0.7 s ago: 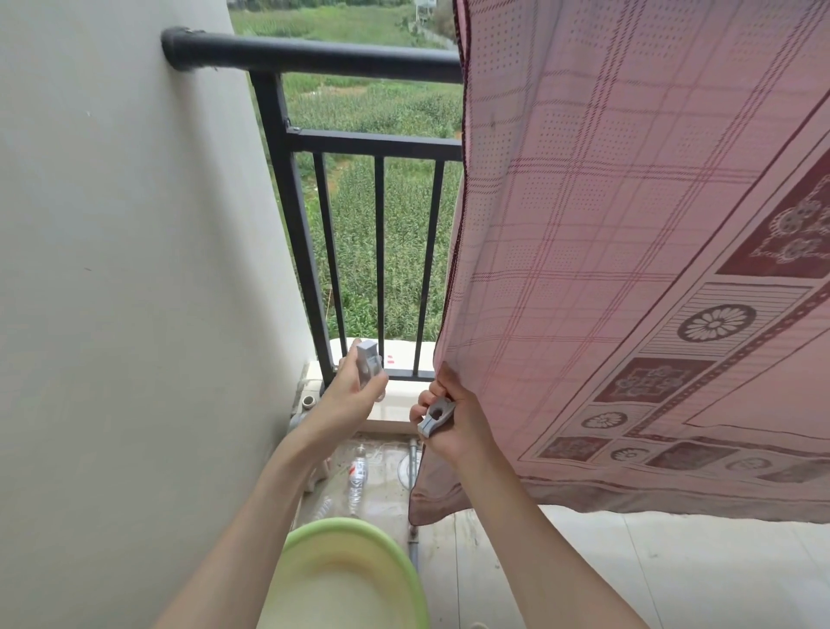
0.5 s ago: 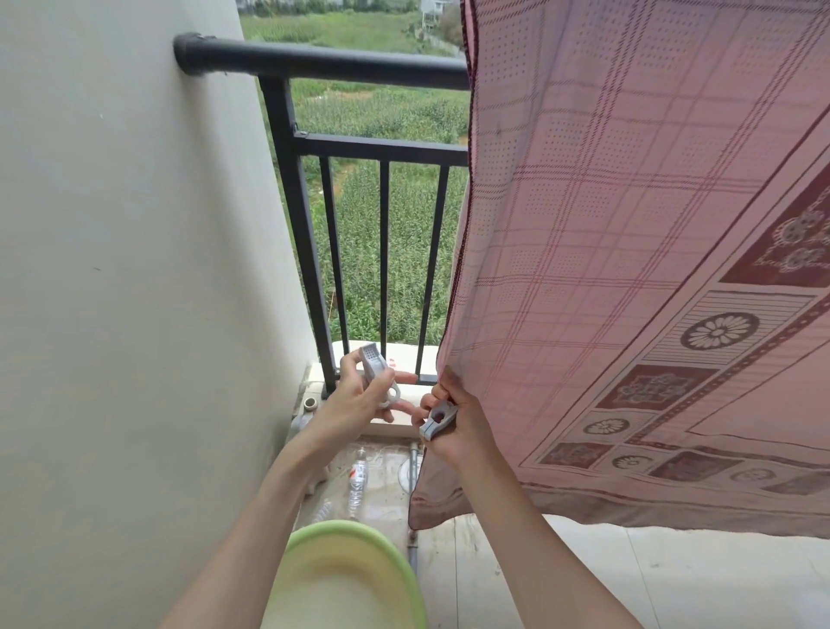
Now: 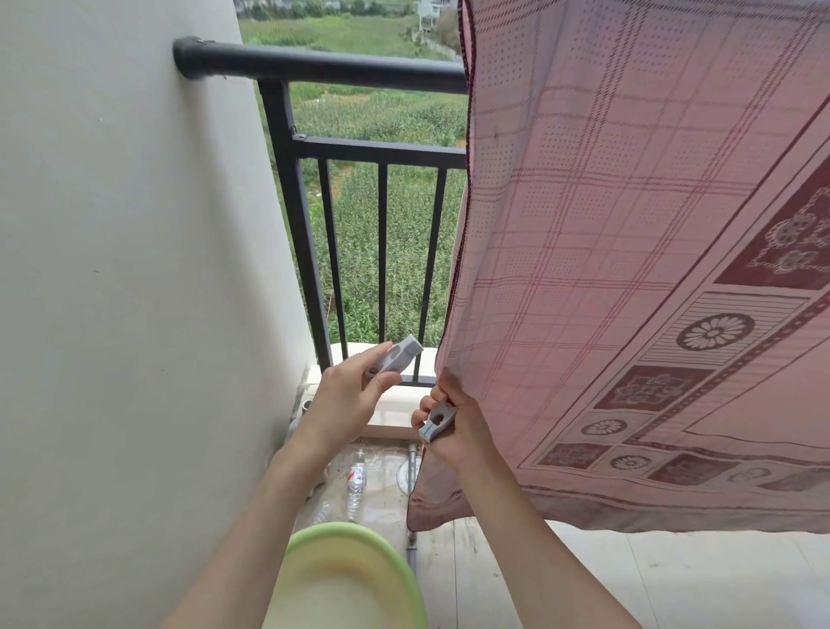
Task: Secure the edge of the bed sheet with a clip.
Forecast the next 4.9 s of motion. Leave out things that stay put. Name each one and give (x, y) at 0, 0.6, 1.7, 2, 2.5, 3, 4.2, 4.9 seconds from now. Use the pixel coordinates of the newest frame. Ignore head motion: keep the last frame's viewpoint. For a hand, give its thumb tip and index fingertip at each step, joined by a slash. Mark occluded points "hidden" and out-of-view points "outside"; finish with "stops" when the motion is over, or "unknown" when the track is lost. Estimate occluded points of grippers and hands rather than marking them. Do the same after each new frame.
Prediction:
gray plastic clip: (396, 358) (429, 342) (424, 335) stops
gray plastic clip: (437, 420) (430, 422) (434, 441) (451, 507) (450, 459) (461, 483) (415, 486) (414, 462)
pink patterned bed sheet: (638, 266) (643, 265) (639, 278) (612, 306) (569, 335) (547, 365) (537, 376) (533, 383)
left hand: (396, 370)/(396, 335) (425, 346)/(422, 331) (435, 356)/(409, 289) (444, 399)/(444, 373) (442, 412)/(444, 397) (425, 433)/(427, 426) (422, 439)/(416, 442) (416, 438)/(412, 447)
right hand: (436, 369)/(439, 381) (432, 370)/(437, 383) (431, 388)/(430, 400) (440, 463)/(441, 471) (426, 450)/(442, 441) (442, 480)/(448, 469) (414, 497)/(398, 501) (407, 469)/(396, 467)

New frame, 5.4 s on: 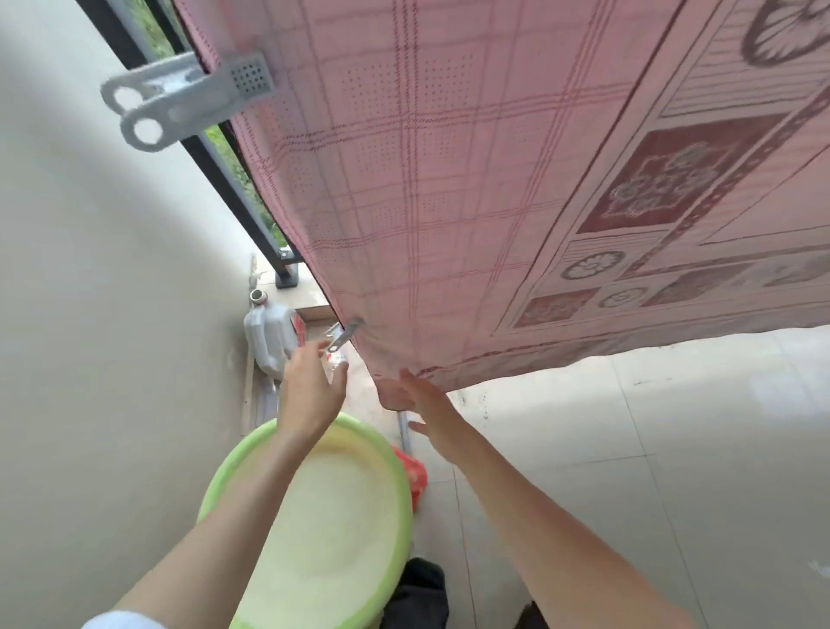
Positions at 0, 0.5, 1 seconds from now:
left hand: (342, 362)/(328, 345) outside unknown
right hand: (397, 371)/(392, 383) outside unknown

